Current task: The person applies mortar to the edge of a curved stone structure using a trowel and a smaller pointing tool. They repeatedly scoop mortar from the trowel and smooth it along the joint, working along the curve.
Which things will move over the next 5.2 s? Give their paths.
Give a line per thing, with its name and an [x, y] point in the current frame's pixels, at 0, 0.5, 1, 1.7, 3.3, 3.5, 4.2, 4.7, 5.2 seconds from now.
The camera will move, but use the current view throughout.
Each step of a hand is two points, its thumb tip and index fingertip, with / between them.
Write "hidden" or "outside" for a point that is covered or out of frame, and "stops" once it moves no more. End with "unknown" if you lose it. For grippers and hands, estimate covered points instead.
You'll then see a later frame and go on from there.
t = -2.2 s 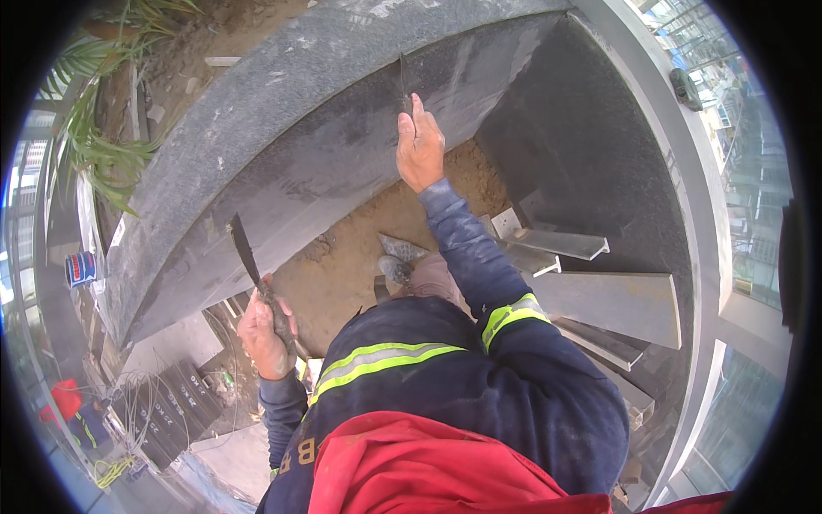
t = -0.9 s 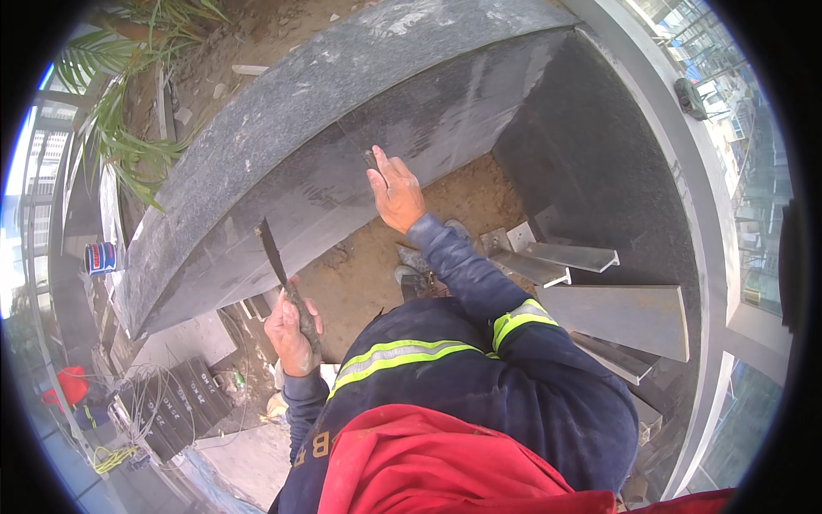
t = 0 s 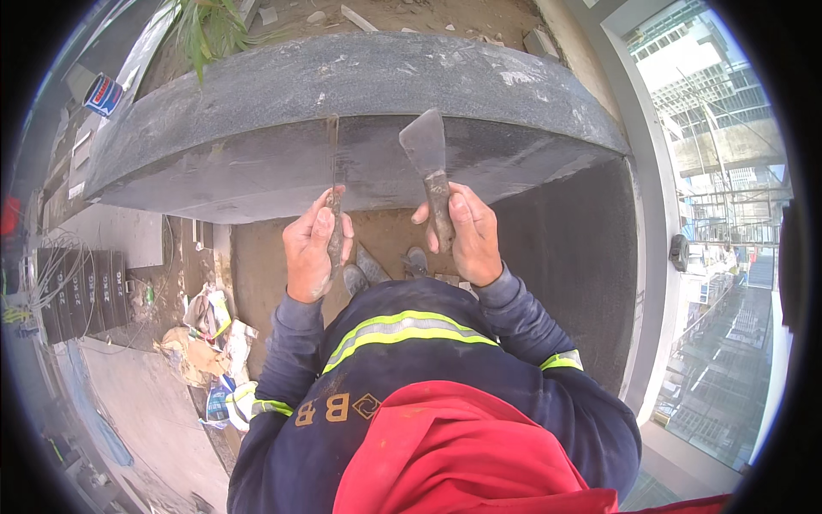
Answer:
wide-bladed mortar trowel: [335, 186] [376, 203] [400, 178] [414, 180] [405, 169] [429, 167] [443, 166] [451, 159] [358, 179]
narrow putty knife: [434, 175] [420, 206] [448, 181] [478, 146] [503, 123] [475, 152] [478, 152] [488, 172] [560, 144]
left hand: [323, 208]/[338, 190] [363, 228]/[392, 207] [400, 196]/[410, 173] [400, 198]/[415, 181] [400, 186]/[414, 178] [422, 188]/[412, 171] [434, 189]/[426, 173] [445, 176]/[436, 167] [359, 199]/[351, 184]
right hand: [453, 198]/[426, 187] [463, 218]/[427, 240] [471, 237]/[473, 186] [490, 176]/[490, 144] [495, 166]/[477, 167] [470, 193]/[493, 155] [473, 196]/[496, 152] [477, 212]/[507, 174] [575, 144]/[576, 143]

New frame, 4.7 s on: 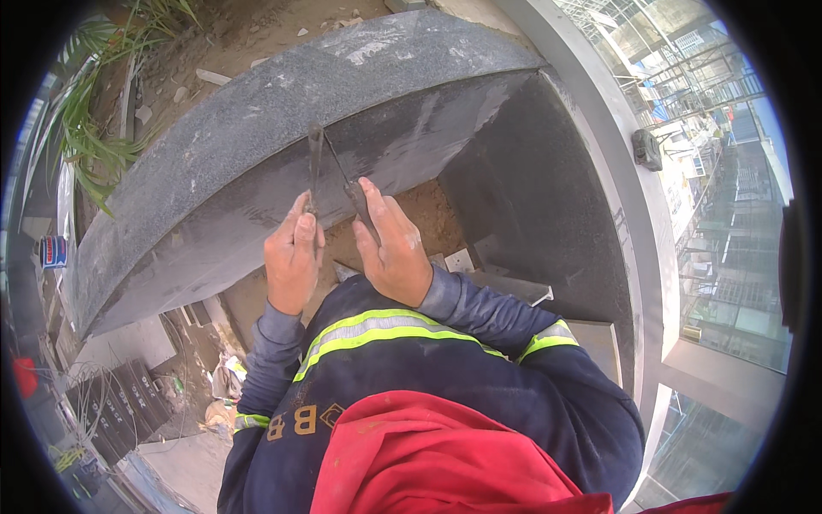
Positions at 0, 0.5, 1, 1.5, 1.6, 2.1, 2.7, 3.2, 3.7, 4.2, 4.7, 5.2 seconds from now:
wide-bladed mortar trowel: [313, 186] [248, 244] [264, 270] [281, 260] [282, 259] [310, 218] [284, 217] [300, 244] [312, 238] [326, 214] [290, 227] [273, 249]
narrow putty knife: [348, 184] [433, 103] [387, 96] [428, 71] [433, 68] [378, 92] [400, 210] [445, 83] [453, 70] [422, 91] [385, 218] [471, 87]
left hand: [306, 212]/[310, 196] [250, 266]/[249, 248] [270, 291]/[264, 278] [285, 280]/[276, 266] [286, 281]/[277, 267] [304, 249]/[322, 222] [276, 238]/[307, 226] [294, 264]/[318, 256] [308, 255]/[326, 244] [321, 236]/[331, 216] [279, 252]/[301, 224] [268, 270]/[284, 245]
right hand: [359, 229]/[366, 177] [446, 96]/[454, 92] [396, 88]/[403, 78] [433, 66]/[451, 60] [439, 64]/[458, 58] [400, 82]/[382, 117] [417, 207]/[401, 207] [453, 82]/[470, 77] [458, 68]/[475, 62] [442, 88]/[421, 118] [411, 222]/[382, 238] [477, 87]/[505, 94]

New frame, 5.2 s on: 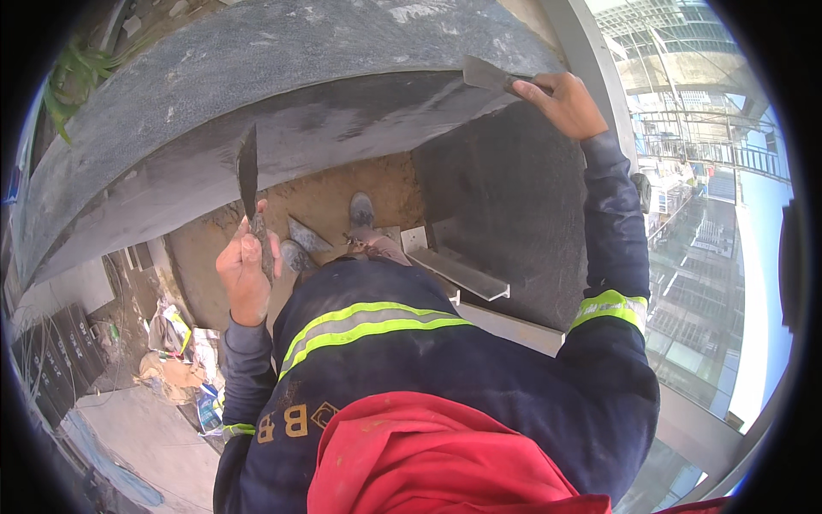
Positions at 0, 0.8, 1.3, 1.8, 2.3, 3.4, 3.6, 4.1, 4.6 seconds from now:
wide-bladed mortar trowel: [252, 209] [312, 183] [385, 144] [341, 148] [331, 173] [369, 150] [400, 147] [408, 160] [407, 166]
narrow putty knife: [506, 82] [535, 51] [421, 94] [494, 197] [525, 86] [508, 73] [451, 104] [436, 262] [545, 90]
left hand: [246, 236]/[263, 205] [315, 200]/[317, 184] [371, 171]/[376, 151] [325, 171]/[346, 170] [323, 200]/[318, 175] [364, 177]/[359, 158] [385, 166]/[393, 160] [392, 172]/[402, 169] [397, 183]/[388, 166]
right hand: [515, 85]/[535, 100] [539, 51]/[557, 59] [450, 102]/[405, 128] [518, 202]/[483, 204] [535, 91]/[550, 100] [529, 78]/[500, 100] [477, 115]/[433, 135] [473, 248]/[448, 237] [557, 95]/[568, 108]

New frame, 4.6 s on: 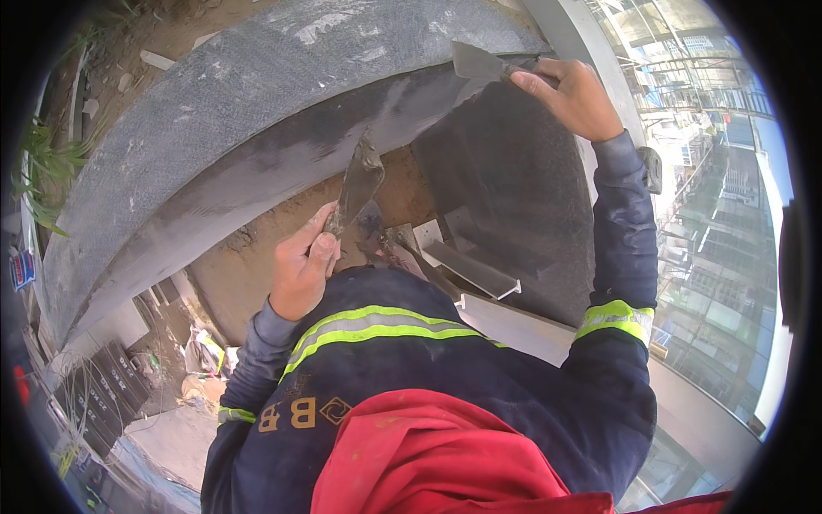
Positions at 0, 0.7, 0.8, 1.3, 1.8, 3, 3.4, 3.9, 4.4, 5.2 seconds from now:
wide-bladed mortar trowel: [347, 206] [362, 190] [360, 192] [345, 187] [329, 200] [359, 189] [360, 178] [273, 214] [218, 249] [210, 282]
narrow putty knife: [503, 71] [510, 55] [527, 45] [393, 143] [515, 236] [545, 31] [395, 140] [483, 126] [464, 99] [382, 120]
left hand: [329, 234]/[334, 204] [343, 210]/[343, 193] [342, 216]/[342, 195] [319, 216]/[351, 191] [306, 222]/[339, 206] [344, 209]/[346, 193] [333, 207]/[355, 188] [261, 242]/[286, 209] [209, 269]/[227, 244] [205, 304]/[222, 274]
right hand: [516, 74]/[540, 85] [521, 54]/[543, 59] [531, 42]/[555, 51] [426, 153]/[380, 184] [538, 271]/[472, 245] [552, 28]/[567, 44] [424, 150]/[376, 176] [478, 149]/[484, 136] [454, 112]/[467, 97] [374, 144]/[390, 119]

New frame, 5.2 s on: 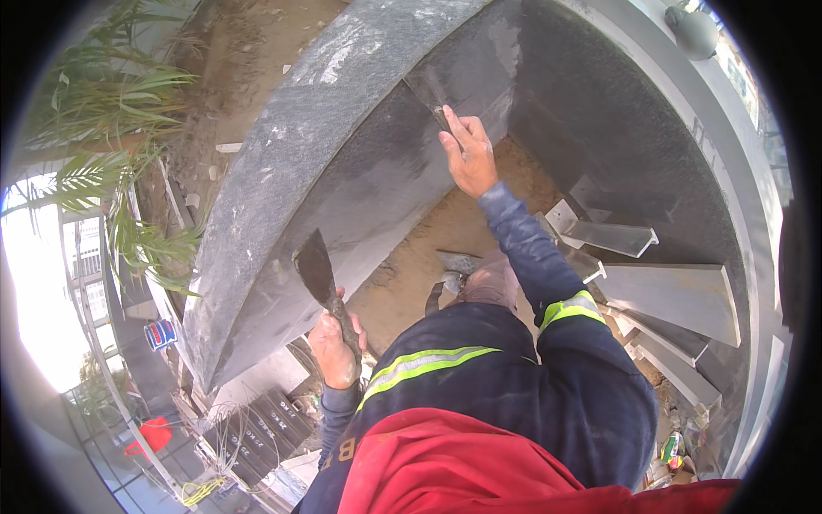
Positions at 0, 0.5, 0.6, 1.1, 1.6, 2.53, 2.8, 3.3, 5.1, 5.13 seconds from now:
wide-bladed mortar trowel: [327, 298] [324, 305] [323, 308] [317, 313] [314, 320] [350, 255] [310, 247] [396, 203] [453, 132] [456, 132]
narrow putty knife: [437, 113] [447, 111] [437, 109] [394, 178] [395, 151] [371, 247] [450, 136] outside [463, 90] [467, 93]
left hand: [322, 316]/[340, 292] [319, 327]/[338, 299] [319, 332]/[336, 303] [314, 335]/[329, 307] [311, 342]/[327, 313] [351, 276]/[367, 249] [306, 273]/[320, 244] [390, 228]/[395, 211] [432, 154]/[453, 146] [432, 153]/[453, 145]
right hand: [442, 137]/[443, 109] [448, 132]/[454, 108] [439, 134]/[445, 110] [410, 196]/[404, 167] [396, 181]/[402, 149] [389, 279]/[379, 231] [475, 166]/[463, 130] outside [476, 113]/[469, 116] [478, 124]/[471, 120]

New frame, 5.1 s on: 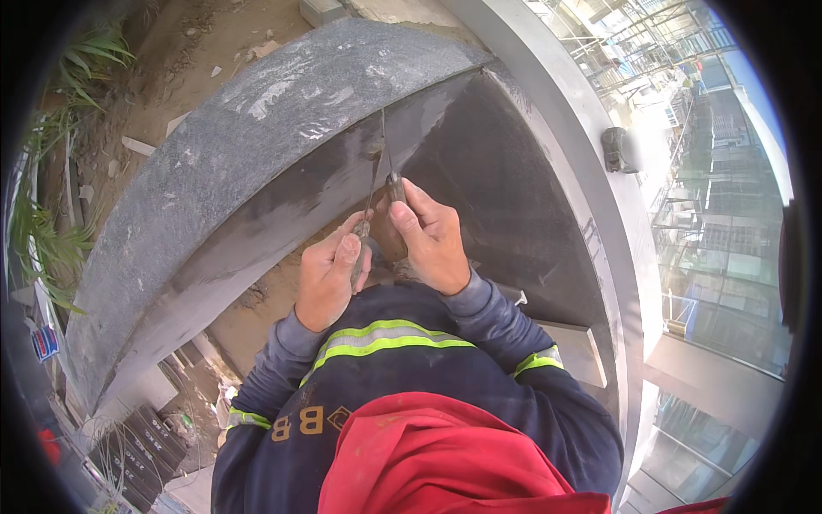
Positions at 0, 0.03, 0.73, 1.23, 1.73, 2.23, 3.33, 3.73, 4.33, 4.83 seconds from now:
wide-bladed mortar trowel: [369, 209] [371, 211] [374, 225] [369, 226] [362, 221] [388, 212] [383, 216] [373, 218] [357, 220] [354, 238]
narrow putty knife: [392, 173] [394, 178] [498, 62] [500, 59] [523, 29] [418, 174] [521, 61] [526, 55] [532, 32] [384, 206]
left hand: [348, 235]/[362, 218] [348, 234]/[363, 217] [355, 252]/[360, 233] [352, 248]/[355, 233] [346, 248]/[350, 230] [363, 234]/[382, 215] [363, 235]/[374, 223] unknown
right hand: [398, 203]/[388, 197] [396, 214]/[389, 201] [518, 68]/[507, 50] [522, 62]/[510, 48] [536, 47]/[537, 30] [421, 210]/[414, 187] [538, 66]/[530, 56] [541, 61]/[532, 52] [539, 50]/[542, 36] [384, 230]/[371, 219]

